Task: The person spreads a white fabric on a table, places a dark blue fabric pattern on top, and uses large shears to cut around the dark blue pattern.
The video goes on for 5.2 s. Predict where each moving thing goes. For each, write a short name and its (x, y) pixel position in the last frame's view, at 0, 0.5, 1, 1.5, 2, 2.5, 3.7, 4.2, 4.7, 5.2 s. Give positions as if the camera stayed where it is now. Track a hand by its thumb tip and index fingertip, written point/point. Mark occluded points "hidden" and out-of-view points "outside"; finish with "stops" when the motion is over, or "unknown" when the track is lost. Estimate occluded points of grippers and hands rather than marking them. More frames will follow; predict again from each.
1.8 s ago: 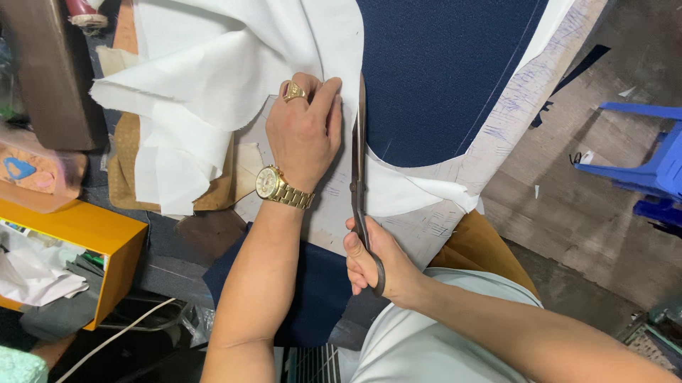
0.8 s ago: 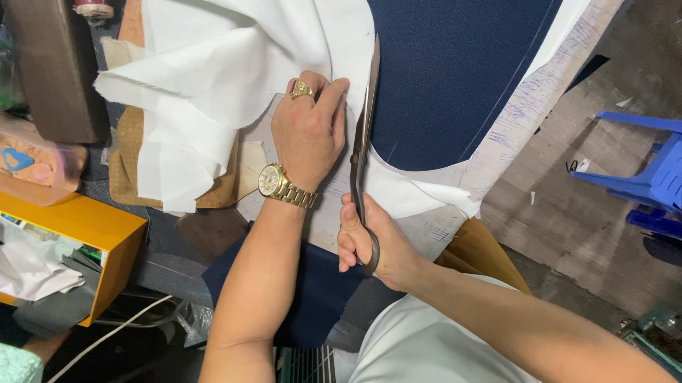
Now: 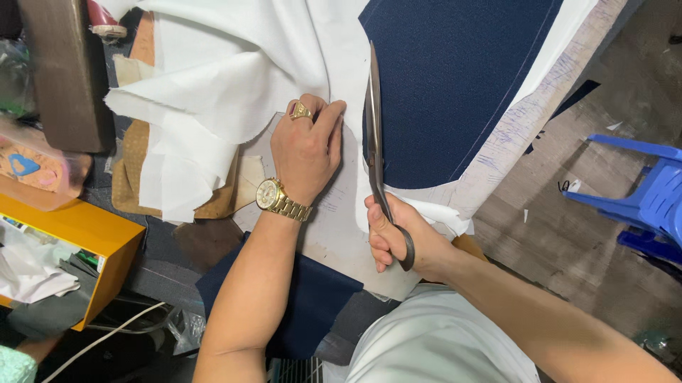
large metal shears: (375, 160) (393, 149) (408, 134) (410, 124) (451, 130) (450, 118) (359, 245) (340, 236) (325, 148) (305, 111)
large white fabric: (250, 69) (250, 69) (250, 69) (250, 69) (250, 69) (250, 69) (250, 69) (309, 8) outside outside
small white fabric scrap: (426, 214) (426, 214) (426, 214) (426, 214) (426, 214) (447, 286) hidden hidden hidden hidden
left hand: (337, 113)/(342, 108) (337, 114)/(342, 108) (339, 111)/(342, 105) (338, 112)/(340, 102) (321, 160)/(319, 148) (447, 297)/(443, 299) (420, 294)/(395, 267) (360, 302)/(339, 267) (326, 219)/(312, 186) (297, 178)/(290, 147)
right hand: (370, 203)/(359, 216) (400, 191)/(393, 208) (423, 178)/(417, 194) (428, 170)/(424, 185) (509, 146)/(518, 152) (535, 144)/(525, 121) (367, 179)/(360, 180) (336, 90)/(335, 94) (279, 9)/(263, 28) outside

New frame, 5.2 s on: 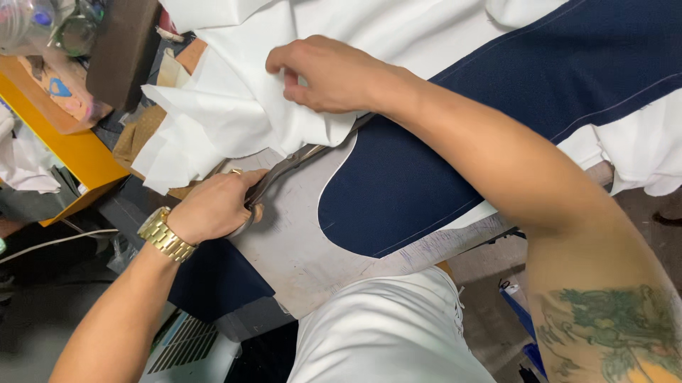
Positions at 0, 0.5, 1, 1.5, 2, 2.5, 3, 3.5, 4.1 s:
large metal shears: (290, 163) (293, 151) (292, 151) (306, 144) (310, 145) (321, 138) (325, 137) (295, 166) (377, 224)
large white fabric: (373, 27) (380, 3) stops
left hand: (256, 210)/(266, 182) (260, 195)/(268, 162) (259, 191)/(266, 168) (271, 183)/(274, 165) (279, 183)/(272, 178) (288, 178)/(283, 174) (293, 179)/(286, 172) (256, 218)/(271, 193) (418, 304)/(407, 251)
right hand: (297, 82)/(284, 78) (415, 109)/(418, 105) (413, 109)/(416, 101) (418, 109)/(420, 98) (423, 110)/(424, 97) (427, 112)/(429, 96) (429, 111)/(430, 93) (434, 111)/(438, 92) (397, 320)/(404, 257)

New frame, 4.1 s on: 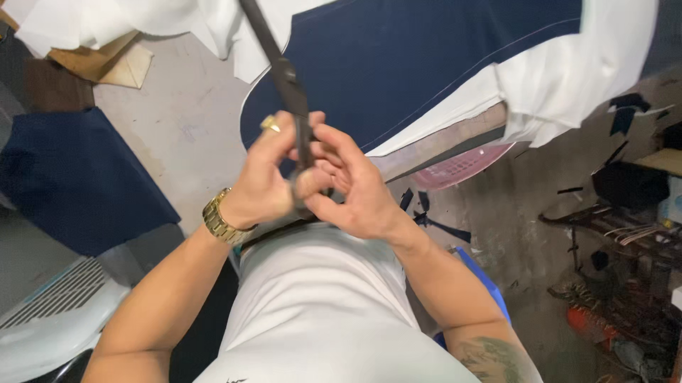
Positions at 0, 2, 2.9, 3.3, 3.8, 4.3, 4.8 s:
large metal shears: (288, 83) (403, 228) (404, 203) (393, 195) (388, 193) stops
dark blue sleeve pattern: (410, 59) (142, 195) (139, 226) stops
left hand: (325, 176)/(319, 123) outside (271, 164)/(256, 145) (275, 166)/(255, 146) (290, 175)/(263, 150) stops
right hand: (305, 199)/(315, 130) (409, 271)/(411, 270) (418, 238)/(427, 241) (412, 232)/(428, 235) (408, 229)/(425, 230) (406, 223)/(422, 225) (406, 224)/(424, 225)

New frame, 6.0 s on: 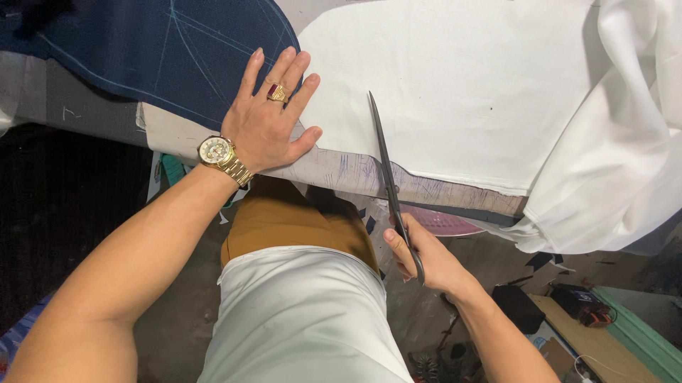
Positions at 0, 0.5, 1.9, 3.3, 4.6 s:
large metal shears: (391, 189) (385, 191) (345, 178) (313, 144) (308, 108)
left hand: (320, 126)/(316, 78) (320, 124)/(317, 77) (317, 124)/(316, 72) (324, 64)/(343, 18) (318, 38)/(344, 10)
right hand: (386, 233)/(393, 242) (375, 233)/(383, 243) (320, 214)/(316, 222) (271, 159)/(268, 170) (257, 99)/(251, 109)

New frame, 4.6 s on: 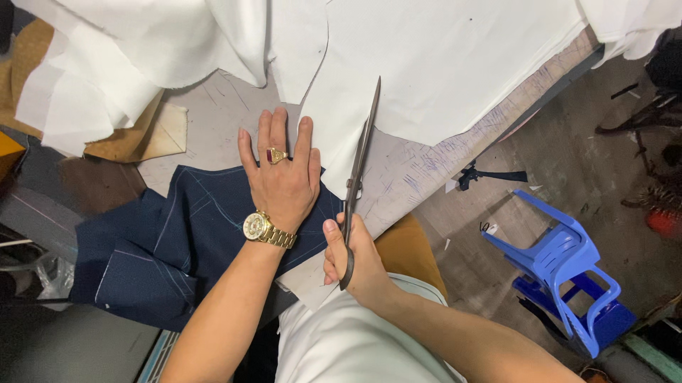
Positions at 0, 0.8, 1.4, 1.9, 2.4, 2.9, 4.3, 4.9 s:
large metal shears: (354, 186) (353, 163) (365, 146) (375, 136) (388, 131) (397, 120) (268, 206) (247, 212)
large white fabric: (410, 48) (410, 48) (410, 48) (410, 48) (410, 48) (410, 48) (410, 48) outside
left hand: (313, 148)/(308, 117) (312, 148)/(308, 117) (313, 147)/(309, 116) (314, 148)/(310, 116) (313, 147)/(310, 115) (314, 144)/(309, 114) (276, 210)/(281, 209) (326, 117)/(284, 105)
right hand: (326, 223)/(326, 225) (323, 194)/(323, 200) (338, 177)/(339, 186) (356, 168)/(357, 177) (371, 165)/(368, 176) (383, 153)/(391, 164) (293, 33)/outside outside

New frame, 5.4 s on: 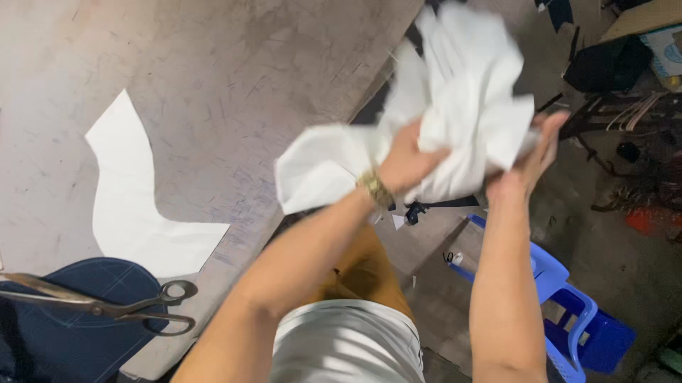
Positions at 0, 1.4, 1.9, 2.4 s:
curved white fabric cutout: (130, 202) (130, 202) outside outside
left hand: (453, 148)/(451, 116) (99, 260)/(71, 265) outside outside
right hand: (561, 116)/(532, 127) (353, 224)/(360, 219) outside unknown

